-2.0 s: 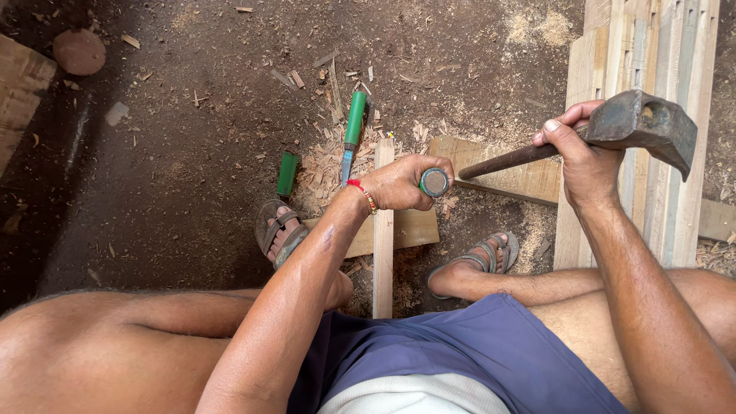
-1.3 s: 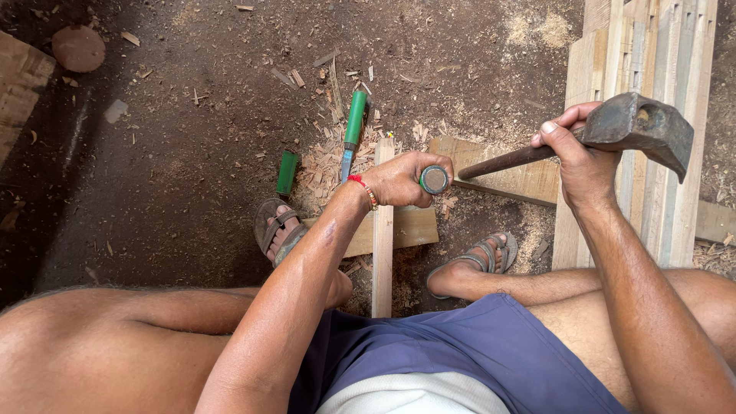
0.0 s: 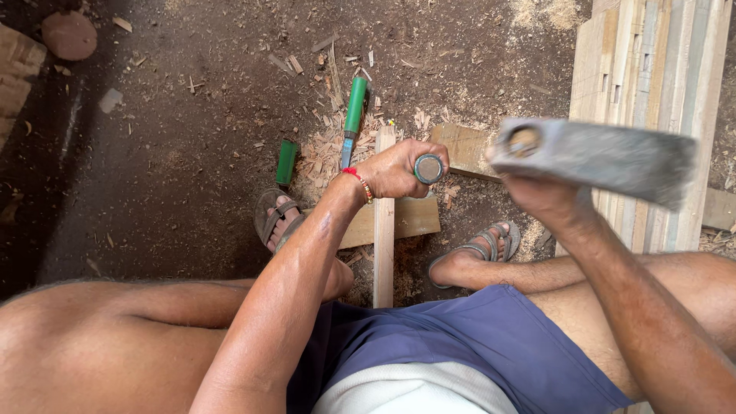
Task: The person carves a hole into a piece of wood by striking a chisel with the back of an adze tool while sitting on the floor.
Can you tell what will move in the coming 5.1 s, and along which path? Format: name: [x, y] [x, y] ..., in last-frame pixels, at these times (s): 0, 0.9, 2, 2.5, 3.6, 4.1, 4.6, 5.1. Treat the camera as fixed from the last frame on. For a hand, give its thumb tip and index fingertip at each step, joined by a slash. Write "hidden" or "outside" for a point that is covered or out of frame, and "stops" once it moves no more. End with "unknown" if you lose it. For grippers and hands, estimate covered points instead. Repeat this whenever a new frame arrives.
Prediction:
adze with steel head and dark wooden handle: [575, 155] [467, 169] [541, 169] [619, 131] [524, 148] [478, 159] [493, 183] [472, 168]
green-handled chisel with round metal cap: [428, 169] [407, 169] [439, 150] [429, 152] [426, 157] [410, 159] [405, 171] [403, 168]
left hand: [424, 195]/[442, 176] [418, 189]/[436, 173] [440, 183]/[456, 163] [429, 177]/[441, 154] [427, 180]/[442, 160] [426, 180]/[442, 155] [421, 188]/[433, 167] [418, 190]/[433, 168]
right hand: [491, 164]/[507, 145] [462, 177]/[462, 171] [475, 157]/[493, 145] [518, 142]/[533, 132] [474, 154]/[475, 135] [456, 165]/[457, 141] [446, 173]/[445, 164] [452, 175]/[451, 152]

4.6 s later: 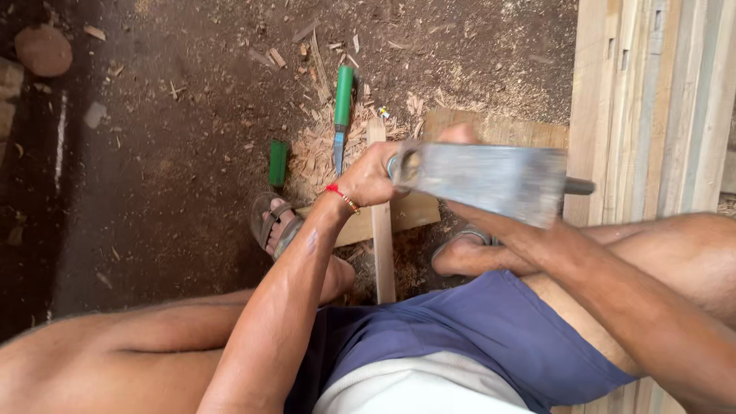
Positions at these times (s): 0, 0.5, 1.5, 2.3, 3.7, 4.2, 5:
adze with steel head and dark wooden handle: [485, 179] [460, 167] [601, 121] [574, 108] [477, 186] [563, 141] [592, 101]
green-handled chisel with round metal cap: [394, 168] [392, 165] [416, 127] [414, 158] [394, 171] [371, 71] [370, 177]
left hand: [413, 185]/[424, 161] [411, 186]/[424, 162] [423, 159]/[432, 137] [414, 180]/[426, 163] [411, 187]/[418, 164] [383, 106]/[386, 57] [396, 187]/[388, 175]
right hand: [434, 172]/[433, 163] [440, 175]/[436, 152] [491, 125]/[506, 108] [489, 139]/[498, 134] [430, 191]/[444, 167] [482, 127]/[503, 125] [515, 94]/[531, 87]

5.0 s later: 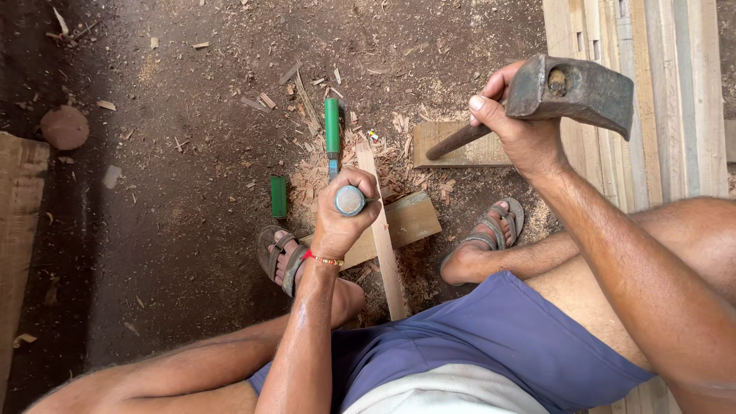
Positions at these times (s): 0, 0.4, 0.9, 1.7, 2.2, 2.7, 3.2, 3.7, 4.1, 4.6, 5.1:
adze with steel head and dark wooden handle: [554, 97] [552, 101] [544, 105] [531, 126] [412, 200] [421, 202] [427, 209] [392, 198] [393, 211] [423, 220] [518, 107]
left hand: [378, 207]/[368, 197] [374, 215]/[368, 202] [375, 216]/[371, 201] [378, 215]/[374, 203] [398, 210]/[386, 195] [398, 207]/[388, 186] [401, 210]/[394, 193] [394, 194]/[388, 183] [401, 203]/[394, 193] [390, 200]/[387, 190] [372, 206]/[359, 196]
right hand: [476, 101]/[491, 92] [471, 108]/[483, 102] [464, 112]/[477, 105] [445, 139]/[451, 134] [402, 200]/[414, 180] [396, 210]/[418, 200] [412, 208]/[421, 197] [403, 198]/[403, 178] [403, 196]/[405, 185] [415, 214]/[418, 187] [439, 158]/[450, 145]

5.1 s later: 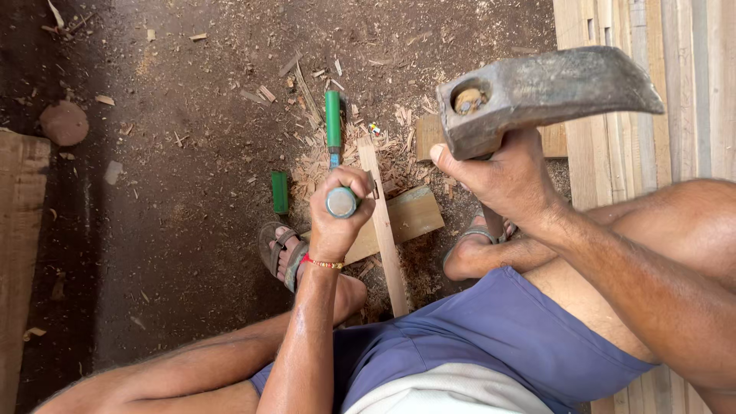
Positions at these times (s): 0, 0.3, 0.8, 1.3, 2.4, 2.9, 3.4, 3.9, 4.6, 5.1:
adze with steel head and dark wooden handle: [523, 101] [527, 94] [511, 114] [443, 170] [415, 187] [475, 128] [461, 148] [436, 173] [389, 203] [444, 155]
green-handled chisel with round metal cap: [343, 201] [353, 213] [354, 211] [348, 199] [354, 181] [341, 200] [354, 196] [352, 192] [358, 191] [354, 187]
left hand: [373, 204]/[360, 195] [376, 220]/[368, 209] [379, 216]/[371, 206] [383, 203]/[367, 192] [389, 189]/[382, 178] [371, 206]/[358, 194] [379, 206]/[370, 193] [391, 196]/[377, 185] [389, 183]/[382, 178] [382, 198]/[371, 184]
right hand: [441, 157]/[452, 142] [443, 150]/[456, 145] [435, 169]/[445, 144] [419, 198]/[415, 168] [415, 207]/[417, 181] [427, 184]/[427, 150] [426, 189]/[418, 160] [415, 196]/[411, 172] [410, 191]/[408, 178] [430, 187]/[431, 167]

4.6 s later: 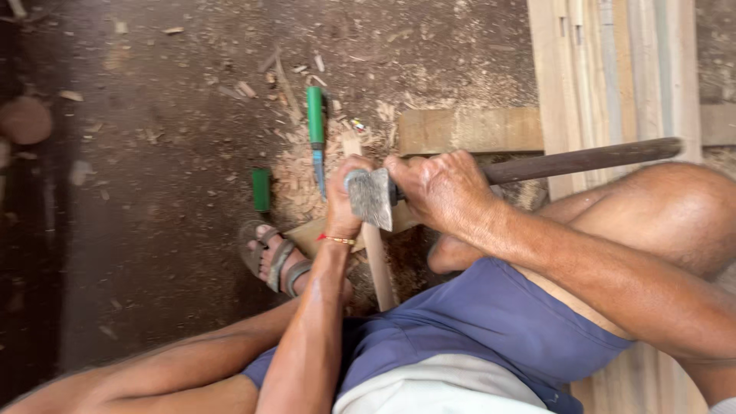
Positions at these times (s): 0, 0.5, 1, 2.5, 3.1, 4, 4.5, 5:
adze with steel head and dark wooden handle: [386, 192] [443, 144] [435, 159] [428, 205] [448, 157] [442, 161] [390, 184] [408, 179]
left hand: [385, 174]/[377, 168] [377, 188]/[367, 173] [383, 183]/[370, 171] [393, 182]/[384, 174] [384, 183]/[376, 174] [378, 186]/[366, 171] [388, 180]/[376, 169] [392, 179]/[385, 167]
right hand: [407, 181]/[406, 167] [428, 176]/[429, 156] [418, 183]/[422, 172] [393, 189]/[402, 180] [405, 179]/[414, 165] [407, 174]/[413, 158] [399, 194]/[396, 165] [400, 193]/[398, 167]

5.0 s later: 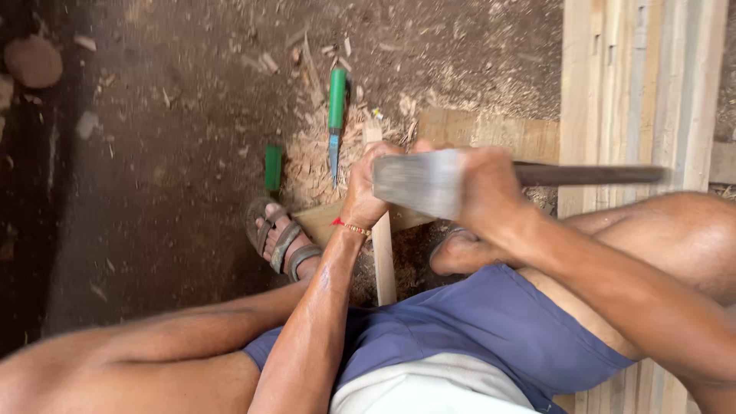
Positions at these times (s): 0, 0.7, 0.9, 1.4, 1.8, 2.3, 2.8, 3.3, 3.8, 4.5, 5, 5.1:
adze with steel head and dark wooden handle: [435, 181] [459, 173] [405, 176] [565, 107] [552, 85] [533, 118] [480, 154] [418, 164] [418, 169] [551, 102] [527, 121] [518, 127]
green-handled chisel with round metal cap: hidden hidden hidden [334, 134] [359, 141] [365, 151] [375, 161] hidden hidden [347, 137] [364, 152] [364, 154]
left hand: [411, 178]/[405, 165] [411, 174]/[410, 153] [398, 175]/[390, 151] [372, 142]/[355, 128] [384, 158]/[377, 144] [388, 164]/[383, 149] [404, 173]/[398, 156] [412, 166]/[403, 157] [402, 178]/[395, 167] [377, 149]/[366, 133] [385, 168]/[380, 153] [386, 170]/[381, 156]
right hand: [425, 194]/[426, 168] [415, 174]/[422, 185] [431, 176]/[424, 167] [458, 128]/[477, 105] [457, 125]/[470, 108] [441, 153]/[449, 122] [426, 170]/[425, 139] [404, 159]/[412, 138] [409, 169]/[414, 150] [475, 94]/[497, 84] [442, 116]/[455, 110] [432, 124]/[446, 113]

